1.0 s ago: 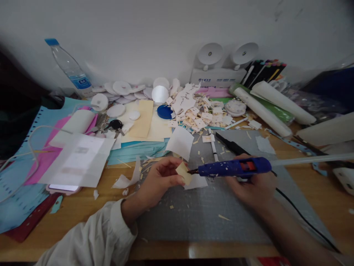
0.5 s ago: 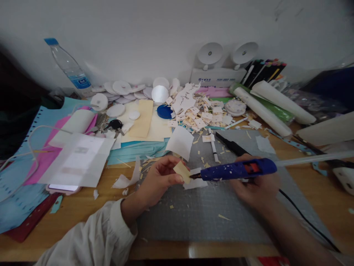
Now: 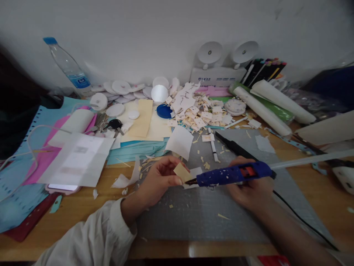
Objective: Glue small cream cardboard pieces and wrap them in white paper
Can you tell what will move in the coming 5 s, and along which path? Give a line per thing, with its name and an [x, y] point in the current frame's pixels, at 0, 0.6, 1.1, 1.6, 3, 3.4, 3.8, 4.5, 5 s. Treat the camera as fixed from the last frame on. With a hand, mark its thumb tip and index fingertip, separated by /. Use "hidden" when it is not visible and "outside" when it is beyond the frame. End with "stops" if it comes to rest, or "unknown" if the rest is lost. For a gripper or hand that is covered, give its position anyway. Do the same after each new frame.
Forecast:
blue hot glue gun: [239, 174] [238, 175] [239, 176] [241, 176] [298, 162] [295, 161] stops
small cream cardboard piece: [183, 174] [185, 178] [187, 184] [188, 187] [177, 173] [179, 175] [189, 181] [190, 180] [197, 171]
left hand: [184, 182]/[183, 167] [186, 189]/[184, 173] [189, 195]/[185, 178] [189, 198]/[186, 179] [177, 171]/[180, 170] [182, 175]/[181, 171] [193, 191]/[188, 178] [190, 186]/[192, 166] [185, 175]/[186, 170]
right hand: [225, 171]/[228, 170] [223, 173]/[227, 172] [223, 173]/[227, 172] [223, 174]/[228, 173] [284, 166]/[295, 163] unknown

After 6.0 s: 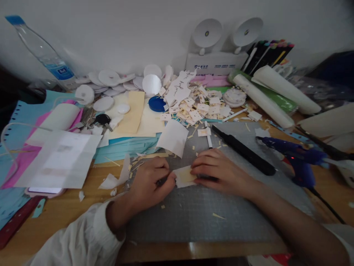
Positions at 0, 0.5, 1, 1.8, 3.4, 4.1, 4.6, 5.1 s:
blue hot glue gun: [297, 156] [297, 156] [297, 156] [297, 156] [297, 156] [297, 156] [307, 142] [319, 123]
left hand: [174, 173]/[177, 179] [180, 186]/[185, 182] [181, 187]/[185, 184] [185, 182]/[186, 174] [156, 160]/[161, 150] [186, 205]/[187, 200] [186, 205]/[185, 200] [176, 194]/[180, 187]
right hand: [197, 181]/[193, 176] [198, 174]/[193, 171] [196, 168]/[195, 168] [201, 185]/[198, 174] [191, 174]/[200, 183] unknown

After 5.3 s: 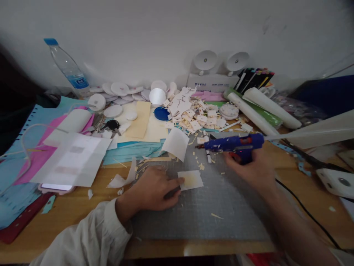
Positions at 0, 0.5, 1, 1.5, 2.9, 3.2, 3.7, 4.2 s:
blue hot glue gun: [238, 145] [212, 165] [209, 166] [208, 167] [215, 163] [217, 161] [221, 160] [224, 160]
left hand: [178, 191]/[182, 183] [180, 197]/[185, 183] stops
right hand: [227, 152]/[235, 155] [213, 169]/[217, 170] [211, 170]/[214, 170] [209, 171]/[213, 169] [220, 166]/[224, 170] [224, 166]/[227, 170] [229, 167]/[232, 169] [232, 168]/[235, 168]

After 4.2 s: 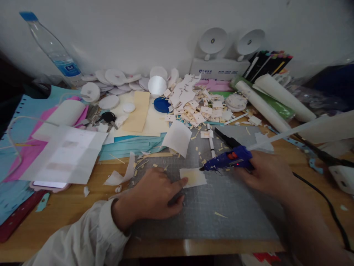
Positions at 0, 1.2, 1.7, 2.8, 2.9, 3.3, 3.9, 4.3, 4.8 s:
blue hot glue gun: [232, 158] hidden [285, 154] stops
left hand: [181, 197]/[186, 181] [180, 196]/[185, 182] [180, 197]/[185, 182] [180, 190]/[179, 186] [180, 193]/[177, 191] [180, 188]/[174, 191] [188, 183]/[185, 173] [183, 180]/[180, 165] [185, 176]/[180, 164]

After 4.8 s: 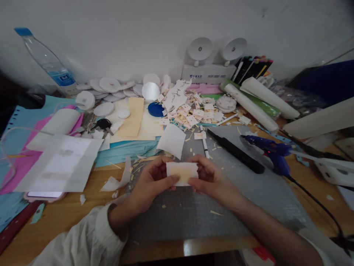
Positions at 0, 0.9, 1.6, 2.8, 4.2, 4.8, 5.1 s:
blue hot glue gun: [272, 149] [272, 149] [272, 149] [272, 149] [272, 149] [268, 142] [266, 137]
small cream cardboard piece: [183, 176] [182, 179] [184, 183] [182, 185] [180, 178] [182, 175] [182, 173]
small white paper piece: [183, 174] [182, 178] [183, 184] [180, 186] [180, 177] [184, 174] [184, 172]
left hand: [179, 177]/[175, 166] [182, 181]/[178, 170] [182, 183]/[177, 177] [183, 181]/[180, 185] [174, 175]/[178, 174] [177, 180]/[184, 174] [176, 179]/[183, 174]
right hand: [187, 181]/[187, 165] [185, 179]/[182, 171] [186, 184]/[188, 176] [185, 181]/[189, 180] [312, 200]/[316, 188] unknown

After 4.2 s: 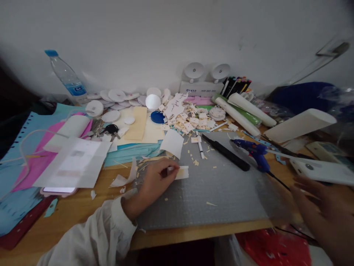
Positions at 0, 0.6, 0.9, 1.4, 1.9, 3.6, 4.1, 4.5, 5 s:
blue hot glue gun: [254, 150] [248, 142] [244, 136] [213, 153] [209, 155] [231, 147] [245, 148] [256, 148] [256, 148]
small cream cardboard piece: [180, 173] [182, 171] [182, 169] [184, 169] [184, 169] [184, 169] [185, 171] [187, 170] [190, 174]
small white paper piece: [181, 172] [184, 170] [184, 169] [184, 169] [185, 169] [184, 168] [186, 171] [189, 170] [192, 174]
left hand: [176, 170]/[179, 169] [178, 175]/[184, 170] [177, 174]/[183, 170] [179, 174]/[183, 169] [180, 174]/[184, 170] [180, 173]/[185, 169] [179, 176]/[185, 172] [180, 177]/[188, 170] [181, 181]/[186, 174]

